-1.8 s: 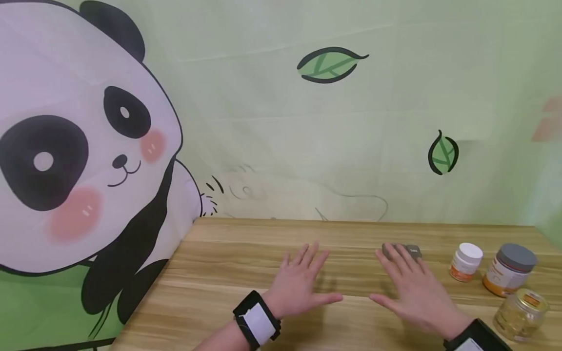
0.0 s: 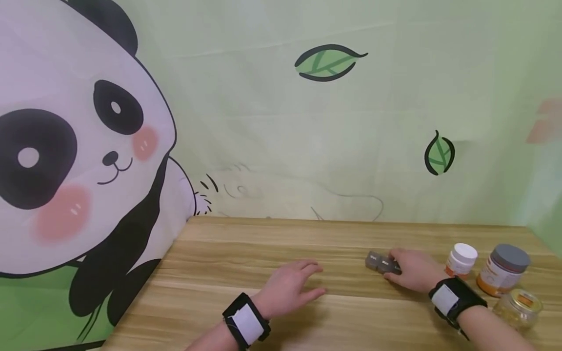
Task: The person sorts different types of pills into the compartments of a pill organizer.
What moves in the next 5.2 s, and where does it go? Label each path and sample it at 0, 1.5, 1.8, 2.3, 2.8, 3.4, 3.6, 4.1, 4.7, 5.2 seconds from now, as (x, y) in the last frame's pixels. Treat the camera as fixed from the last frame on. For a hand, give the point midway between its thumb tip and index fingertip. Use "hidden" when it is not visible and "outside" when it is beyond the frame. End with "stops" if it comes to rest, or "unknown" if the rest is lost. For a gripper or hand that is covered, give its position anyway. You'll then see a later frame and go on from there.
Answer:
gray pill organizer: (384, 263) (348, 310) stops
left hand: (318, 271) (337, 299) stops
right hand: (376, 263) (338, 302) (337, 301) (343, 298) (347, 304) (348, 304) (348, 299) (349, 278) (359, 276) (410, 285)

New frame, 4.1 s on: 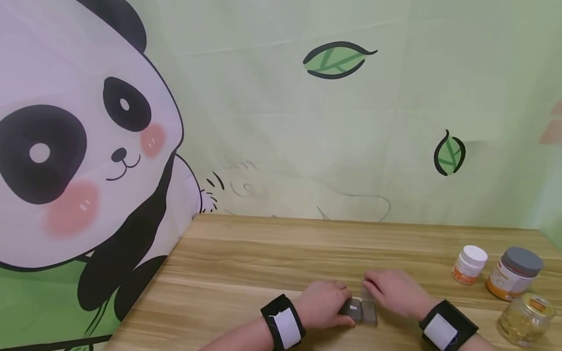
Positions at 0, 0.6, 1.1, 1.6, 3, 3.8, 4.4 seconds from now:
clear pill bottle: (524, 321) (524, 321) (524, 321) (524, 321) (455, 337) hidden hidden
gold bottle cap: (538, 306) (538, 306) (538, 306) (538, 306) (466, 328) (368, 350) (365, 349)
left hand: (342, 301) (341, 302) (345, 300) (336, 285) (337, 317) (348, 342) unknown
right hand: (355, 278) (365, 277) (418, 286) (494, 278) (426, 310) (346, 343) (342, 339)

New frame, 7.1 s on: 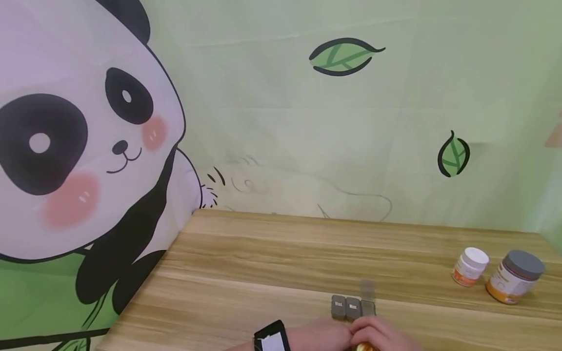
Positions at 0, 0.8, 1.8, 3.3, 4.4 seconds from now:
gold bottle cap: (366, 347) (369, 347) (365, 348) (439, 313) (422, 324)
left hand: (345, 343) (353, 349) (350, 345) (356, 349) (355, 349)
right hand: (345, 335) (359, 335) (346, 332) (412, 302) (400, 313)

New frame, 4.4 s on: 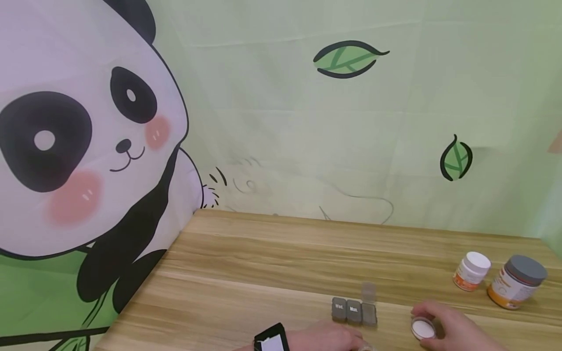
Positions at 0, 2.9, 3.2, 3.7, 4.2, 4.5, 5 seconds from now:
clear pill bottle: hidden (374, 341) (396, 331) (405, 308) (389, 311) stops
left hand: outside (341, 304) stops
right hand: (401, 316) (354, 332) (369, 317) (377, 298) (370, 304) (371, 300) (374, 302)

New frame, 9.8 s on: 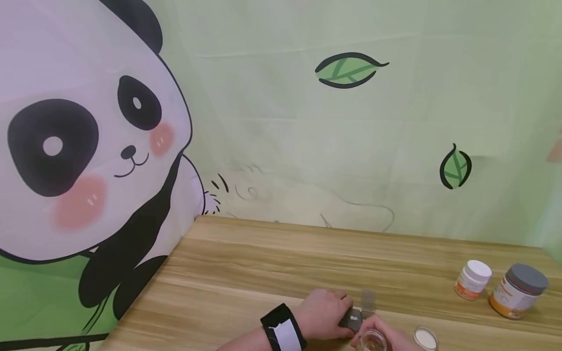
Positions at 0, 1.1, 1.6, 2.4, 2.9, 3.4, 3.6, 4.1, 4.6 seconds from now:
gold bottle cap: (426, 339) (426, 339) (426, 339) (426, 339) (423, 340) (424, 339) (419, 334) (400, 320) (377, 341)
left hand: (342, 310) (342, 309) (342, 304) (364, 344) (364, 347) (364, 350) (363, 350) (363, 346) (359, 344)
right hand: (352, 330) (347, 332) (369, 329) (398, 318) (399, 322) (402, 327) (400, 318) (383, 308) (371, 332)

